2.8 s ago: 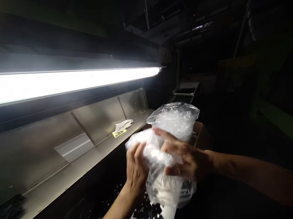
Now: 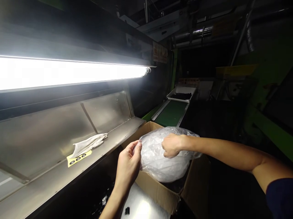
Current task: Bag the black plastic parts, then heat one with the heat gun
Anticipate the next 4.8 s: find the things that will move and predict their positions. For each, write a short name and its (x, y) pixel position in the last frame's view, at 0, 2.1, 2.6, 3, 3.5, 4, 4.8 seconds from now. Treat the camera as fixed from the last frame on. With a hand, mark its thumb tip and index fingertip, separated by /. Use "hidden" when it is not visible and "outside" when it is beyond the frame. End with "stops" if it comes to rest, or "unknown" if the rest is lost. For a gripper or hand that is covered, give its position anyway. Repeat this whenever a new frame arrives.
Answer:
large clear bag filled with plastic wrap: (167, 155) (164, 158) (168, 155) (165, 154) (164, 154) (162, 151) (162, 149)
left hand: (143, 144)/(142, 141) (138, 148)/(141, 147) (148, 144)/(148, 144) (147, 141)/(146, 141) (146, 142)/(145, 141) (141, 140)/(140, 141) (132, 137)/(129, 143)
right hand: (168, 156)/(170, 155) (158, 165)/(155, 153) (155, 155)/(153, 148) (153, 153)/(155, 145) (157, 155)/(162, 140) (176, 140)/(176, 131) (197, 113)/(190, 113)

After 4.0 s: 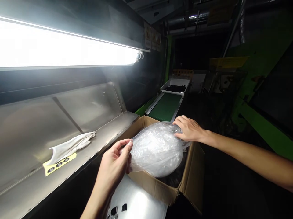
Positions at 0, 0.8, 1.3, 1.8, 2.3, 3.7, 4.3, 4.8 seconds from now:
large clear bag filled with plastic wrap: (158, 150) (159, 146) (162, 147) (167, 147) (162, 151) (173, 156) stops
left hand: (134, 140)/(133, 140) (122, 138)/(119, 144) (128, 131)/(124, 137) (142, 128)/(139, 133) (142, 141)/(126, 128) (166, 132)/(165, 135) (164, 136)/(164, 140) (162, 129)/(165, 135)
right hand: (173, 135)/(172, 126) (194, 105)/(186, 106) (175, 134)/(168, 123) (151, 145)/(144, 125) (143, 138)/(148, 141) (163, 137)/(164, 136) (151, 129)/(157, 133) (155, 127)/(158, 131)

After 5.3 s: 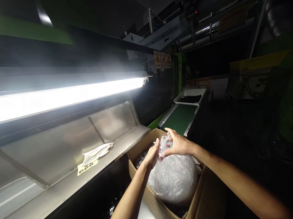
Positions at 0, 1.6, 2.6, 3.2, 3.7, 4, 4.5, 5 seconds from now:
left hand: (159, 139)/(166, 148) (164, 143)/(167, 148) (165, 143)/(166, 149) (161, 142)/(164, 144) (154, 140)/(156, 141) (157, 140)/(158, 142) (164, 144)/(164, 150) (172, 157)/(171, 155)
right hand: (163, 155)/(164, 131) (164, 140)/(165, 141) (170, 151)/(167, 149) (167, 146)/(165, 147) (178, 136)/(174, 138) (176, 135)/(173, 137) (171, 145)/(168, 148) (164, 148)/(167, 148)

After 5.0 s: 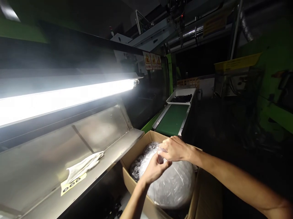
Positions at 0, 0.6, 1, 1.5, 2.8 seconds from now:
large clear bag filled with plastic wrap: (170, 180) (169, 175) (170, 176) (166, 175) (170, 176)
left hand: (168, 160)/(168, 158) (163, 151)/(168, 163) (161, 148)/(166, 151) (163, 148)/(160, 163) (162, 154)/(170, 150)
right hand: (160, 151)/(163, 151) (166, 146)/(166, 146) (164, 158)/(163, 159) (167, 154)/(167, 156) (164, 158)/(160, 148)

